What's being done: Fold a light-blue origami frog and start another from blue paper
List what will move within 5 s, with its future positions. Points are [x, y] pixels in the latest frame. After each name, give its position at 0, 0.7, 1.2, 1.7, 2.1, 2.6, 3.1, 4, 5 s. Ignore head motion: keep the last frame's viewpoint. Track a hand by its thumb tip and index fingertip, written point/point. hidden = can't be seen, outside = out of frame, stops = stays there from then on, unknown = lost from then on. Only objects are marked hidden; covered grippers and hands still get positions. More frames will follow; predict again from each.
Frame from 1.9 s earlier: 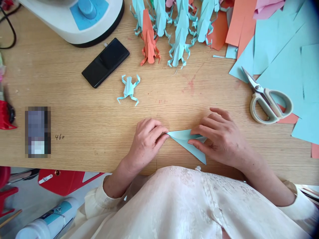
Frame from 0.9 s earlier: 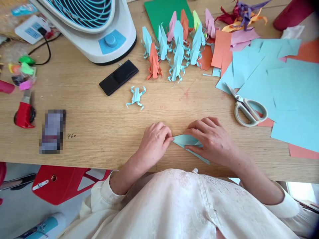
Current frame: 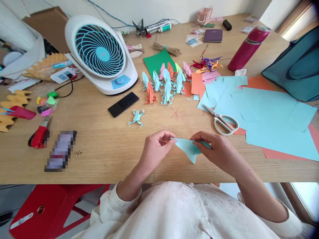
light-blue folded paper triangle: [189, 147] [188, 149] [190, 150] [191, 150] [190, 149] [188, 146] [184, 145] [178, 151] [180, 151]
left hand: [177, 140]/[175, 140] [174, 141]/[176, 132] [178, 142]/[177, 134] [178, 142]/[177, 142] [176, 141]/[175, 144] [168, 141]/[167, 145] [169, 137]/[166, 141] [166, 143]/[167, 140] [169, 146]/[168, 146]
right hand: [197, 144]/[191, 144] [193, 144]/[191, 146] [190, 143]/[189, 148] [191, 143]/[189, 147] [188, 146]/[186, 143] [198, 141]/[194, 145] [196, 136]/[195, 143] [178, 154]/[181, 153] [181, 145]/[187, 150]

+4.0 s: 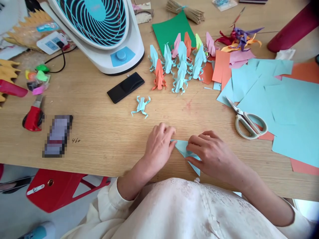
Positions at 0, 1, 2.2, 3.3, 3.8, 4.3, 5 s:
left hand: [174, 140]/[175, 136] [177, 144]/[176, 144] [173, 139]/[171, 140] [166, 151]/[175, 146] stops
right hand: [187, 155]/[191, 154] [192, 145]/[198, 152] [188, 142]/[196, 148] stops

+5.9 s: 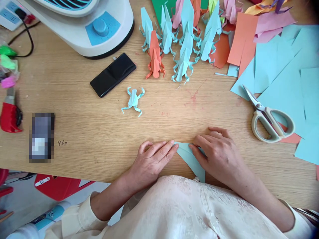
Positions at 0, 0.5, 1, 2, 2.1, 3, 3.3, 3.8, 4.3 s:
left hand: [164, 157]/[177, 147] [167, 160]/[178, 147] [172, 162]/[183, 149] [178, 164]/[188, 152] [180, 166]/[189, 153] [185, 172]/[189, 153] [186, 173]/[189, 153] [188, 177]/[187, 150] [189, 184]/[191, 152]
right hand: [194, 143]/[198, 151] [194, 144]/[200, 149] [198, 143]/[203, 149] [199, 142]/[204, 150] [198, 142]/[203, 149] [214, 147]/[211, 142] stops

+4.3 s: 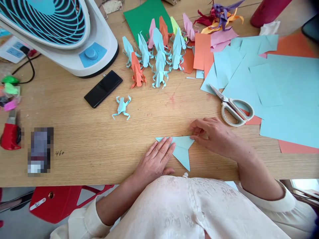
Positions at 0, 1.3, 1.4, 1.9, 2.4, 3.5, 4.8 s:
left hand: [177, 174]/[175, 145] [180, 174]/[179, 146] [180, 174]/[179, 146] [182, 178]/[178, 145] [185, 183]/[184, 149] [185, 172]/[187, 149] [187, 178]/[187, 147]
right hand: [194, 136]/[192, 133] [192, 157]/[178, 152] [192, 156]/[179, 151] [191, 158]/[181, 149] [209, 143]/[200, 135] [200, 133]/[204, 137] [196, 134]/[199, 137]

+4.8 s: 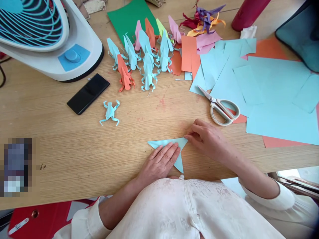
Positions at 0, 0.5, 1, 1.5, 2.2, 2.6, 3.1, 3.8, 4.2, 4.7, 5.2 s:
light-blue folded paper triangle: [174, 148] [174, 148] [175, 147] [175, 146] [176, 146] [176, 146] [176, 146] [176, 146] [176, 147] [167, 148] [165, 142]
right hand: [188, 136]/[191, 139] [188, 135]/[191, 138] [193, 156]/[183, 148] [187, 159]/[180, 147] [182, 161]/[179, 145] [182, 159]/[180, 142] [183, 158]/[181, 142] [182, 159]/[181, 142] [187, 162]/[182, 147] [193, 160]/[184, 156] [185, 167]/[175, 160]

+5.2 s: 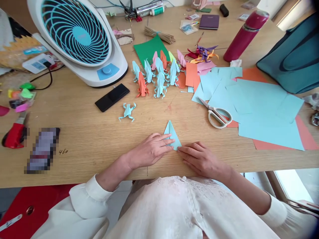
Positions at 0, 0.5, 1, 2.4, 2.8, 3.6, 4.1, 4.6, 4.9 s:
light-blue folded paper triangle: [170, 137] [172, 136] [173, 137] [173, 141] [170, 141] [171, 146] [174, 128] [184, 124] [184, 123]
left hand: [166, 151]/[173, 149] [163, 149]/[171, 149] [163, 152]/[173, 149] [166, 156]/[172, 153] [174, 136]/[170, 124] [184, 132]/[180, 127] [170, 109]/[165, 114] [175, 119]/[171, 122] [176, 123]/[173, 125]
right hand: [186, 158]/[178, 153] [178, 157]/[172, 150] [182, 159]/[175, 154] [178, 130]/[179, 117] [181, 147]/[182, 137] [185, 141]/[184, 132] [179, 123]/[181, 126] [186, 119]/[184, 111] [182, 123]/[182, 125]

